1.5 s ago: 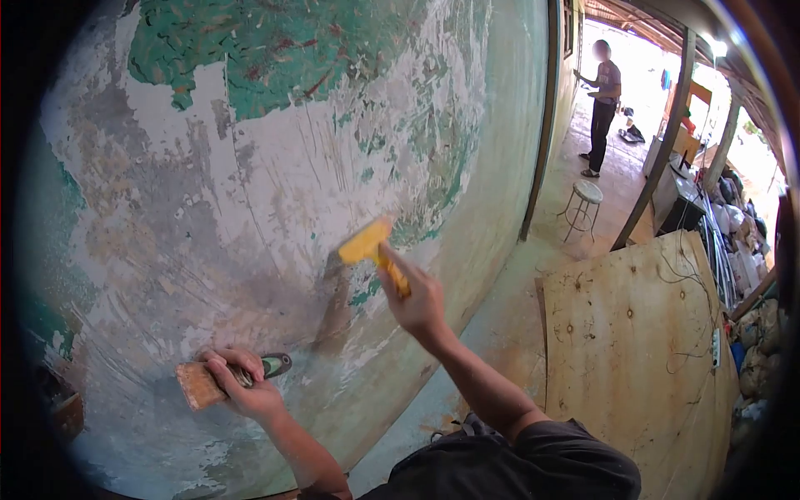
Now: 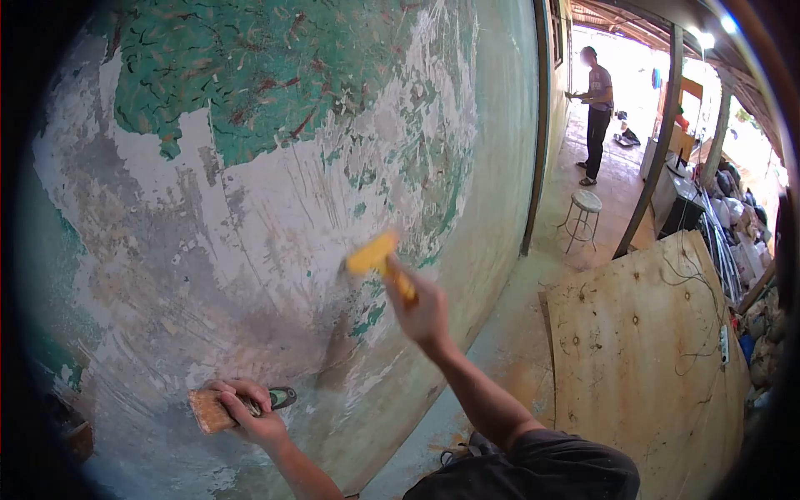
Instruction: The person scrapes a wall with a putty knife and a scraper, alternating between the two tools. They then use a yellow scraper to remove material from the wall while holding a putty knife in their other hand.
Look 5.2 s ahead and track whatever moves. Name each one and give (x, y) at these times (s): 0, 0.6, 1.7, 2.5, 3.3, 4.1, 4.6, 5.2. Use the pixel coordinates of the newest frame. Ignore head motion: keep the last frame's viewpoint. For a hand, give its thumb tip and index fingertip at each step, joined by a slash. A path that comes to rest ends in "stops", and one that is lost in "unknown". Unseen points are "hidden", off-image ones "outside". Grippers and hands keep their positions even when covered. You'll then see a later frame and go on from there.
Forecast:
yellow scraper: (384, 261) (408, 241) (385, 251) (368, 219) (363, 142) (386, 250) (413, 144) (408, 192)
left hand: (221, 388)/(236, 392) (232, 389)/(234, 381) (233, 389)/(235, 386) (238, 383)/(243, 383) stops
right hand: (392, 264)/(396, 240) (412, 266)/(423, 238) (393, 258)/(399, 235) (377, 245)/(382, 219) (369, 181)/(374, 156) (388, 247)/(394, 226) (418, 161)/(424, 146) (419, 175)/(424, 164)

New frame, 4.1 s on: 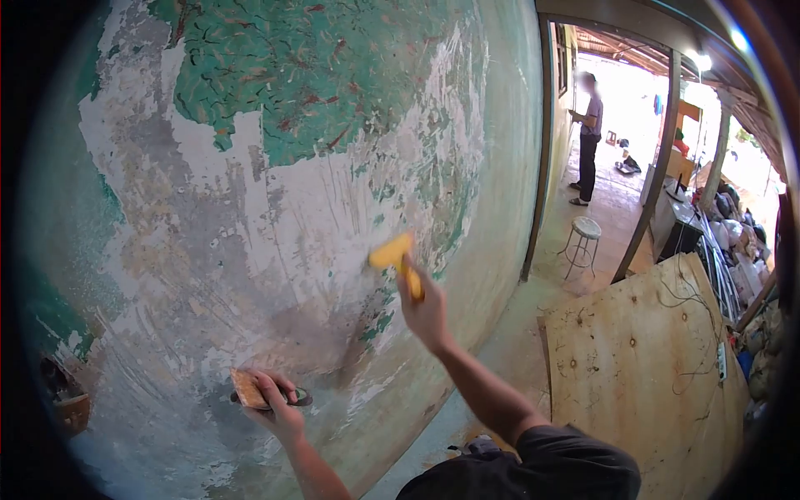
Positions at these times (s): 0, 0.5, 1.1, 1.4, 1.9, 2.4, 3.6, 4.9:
yellow scraper: (400, 259) (429, 164) (423, 207) (431, 182) (443, 126) (439, 176) (446, 144) (448, 105)
rusty putty knife with green-black handle: (265, 392) (266, 391) (267, 388) (308, 389) (341, 380) (339, 357) (335, 349) (343, 341)
left hand: (262, 375)/(266, 374) (260, 376)/(261, 373) (259, 374)/(259, 373) (308, 373)/(303, 372) (347, 366)/(341, 366) (345, 344)/(338, 345) (344, 336)/(337, 338) (354, 327)/(348, 331)
right hand: (402, 256)/(409, 237) (433, 180)/(438, 167) (433, 192)/(438, 183) (438, 183)/(441, 174) (444, 151)/(448, 142) (449, 165)/(453, 155) (452, 144)/(457, 136) (457, 95)/(462, 94)

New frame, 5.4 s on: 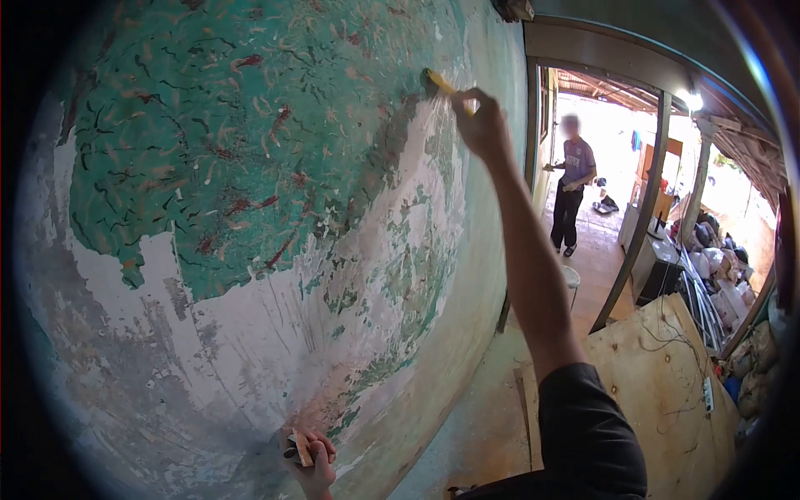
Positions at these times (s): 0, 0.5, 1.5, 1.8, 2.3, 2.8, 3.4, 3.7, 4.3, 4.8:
yellow scraper: (445, 87) (447, 110) (402, 298) (411, 241) (375, 413) (428, 497) (482, 440) (511, 419) (511, 366) (487, 357)
rusty putty knife with green-black handle: (305, 450) (308, 445) (314, 489) (323, 485) outside outside (472, 463) (509, 441) (501, 376) (478, 361)
small gray-brown sandpaper piece: hidden hidden hidden hidden hidden hidden hidden hidden (504, 400) (477, 400)
left hand: (310, 440)/(304, 438) (322, 435)/(315, 436) (324, 478)/(322, 481) (332, 475)/(330, 477) (334, 494)/(330, 494) outside (456, 461)/(464, 457) (495, 436)/(498, 440) (512, 393)/(501, 397) (487, 394)/(474, 396)
right hand: (456, 113)/(457, 110) (455, 127)/(461, 127) (408, 307)/(417, 289) (412, 274)/(420, 259) (379, 427)/(383, 413) (434, 499)/(441, 495) (489, 444)/(487, 453) (518, 431)/(515, 434) (514, 391)/(510, 380) (487, 384)/(487, 372)

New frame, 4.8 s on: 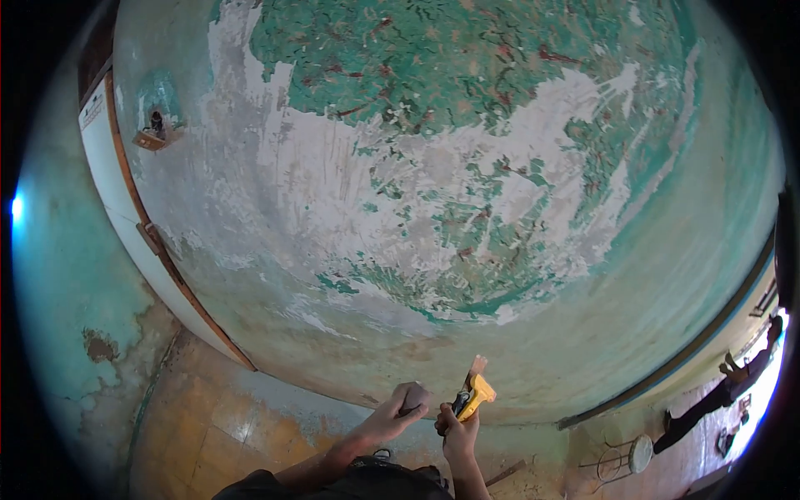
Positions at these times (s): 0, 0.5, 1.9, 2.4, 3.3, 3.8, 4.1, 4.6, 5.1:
yellow scraper: (476, 395) (474, 385) (448, 396) (449, 391) (464, 399) (474, 398) (469, 389) (452, 390) (425, 389)
rusty putty knife with green-black handle: (468, 387) (462, 384) (434, 399) (433, 394) (448, 401) (460, 402) (454, 389) (436, 392) (406, 394)
small gray-brown sandpaper piece: (412, 397) (393, 378) (401, 195) (458, 221) (337, 167) (419, 213) (318, 162) (285, 214) (241, 168)
left hand: (421, 404)/(420, 394) (398, 376)/(392, 374) (333, 191)/(336, 185) (376, 187)/(381, 180) (359, 189)/(364, 178) (367, 220)/(358, 202) (346, 203)/(336, 184) (288, 224)/(278, 206) (275, 192)/(276, 180)
right hand: (444, 407)/(459, 403) (450, 404)/(461, 397) (441, 422)/(448, 409) (441, 415)/(449, 403) (459, 422)/(466, 413) (465, 418)/(472, 413) (458, 408)/(466, 403) (444, 407)/(447, 401) (425, 405)/(427, 401)

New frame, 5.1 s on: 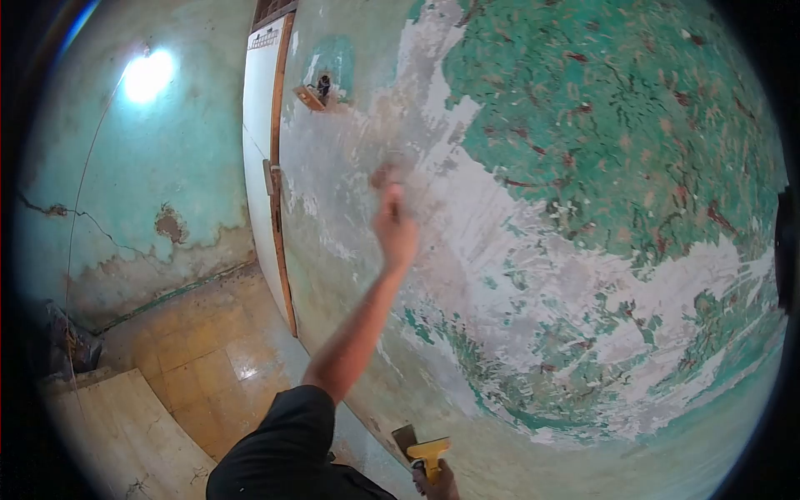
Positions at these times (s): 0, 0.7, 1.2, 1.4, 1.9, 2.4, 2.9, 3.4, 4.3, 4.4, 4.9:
yellow scraper: (430, 456) (551, 395) (547, 432) (537, 448) (525, 479) (525, 487) (517, 471) (516, 470) (494, 454) (489, 446) (466, 424)
rusty putty knife with green-black handle: (411, 450) (526, 380) (525, 416) (513, 426) (502, 462) (510, 469) (505, 454) (506, 453) (479, 441) (474, 434) (447, 413)
small gray-brown sandpaper piece: (389, 176) (474, 175) (549, 323) (461, 358) (441, 220) (447, 165) (521, 343) (438, 288) (429, 320) (430, 349) (410, 405)
left hand: (411, 216)/(416, 205) (470, 224)/(475, 202) (520, 334)/(539, 312) (457, 357)/(478, 344) (449, 261)/(463, 252) (457, 226)/(472, 216) (483, 283)/(495, 275) (430, 306)/(435, 308) (414, 323)/(423, 321) (414, 337)/(430, 330) (406, 408)/(411, 405)
right hand: (419, 469)/(424, 467) (522, 403)/(540, 387) (515, 434)/(536, 416) (513, 446)/(529, 436) (501, 474)/(514, 466) (499, 487)/(505, 483) (495, 470)/(496, 469) (495, 470)/(496, 468) (472, 457)/(475, 455) (470, 449)/(471, 450) (454, 432)/(449, 429)

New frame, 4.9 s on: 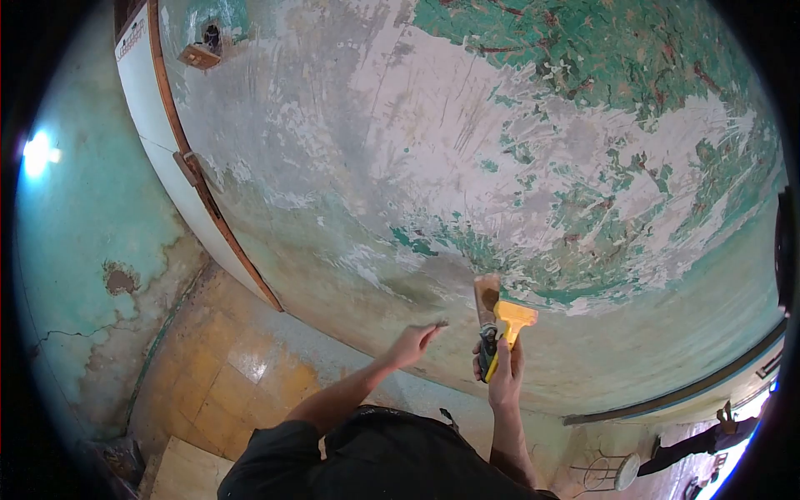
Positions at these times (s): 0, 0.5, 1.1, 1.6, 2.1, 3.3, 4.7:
yellow scraper: (511, 325) (455, 356) (428, 420) (378, 410) (347, 241) (361, 221) (349, 212)
rusty putty knife with green-black handle: (488, 321) (432, 350) (380, 396) (303, 348) (287, 234) (293, 247) (289, 234)
small gray-brown sandpaper piece: (436, 327) (422, 366) hidden hidden (277, 224) (293, 236) (286, 222)
left hand: (433, 332)/(436, 327) (427, 350)/(439, 362) (383, 390)/(386, 403) (313, 351)/(310, 356) (282, 247)/(286, 245) (285, 257)/(292, 257) (283, 247)/(287, 245)
right hand: (505, 338)/(496, 337) (440, 372)/(445, 371) (421, 421)/(413, 415) (370, 424)/(365, 424) (332, 258)/(354, 249) (355, 229)/(371, 232) (345, 219)/(362, 222)

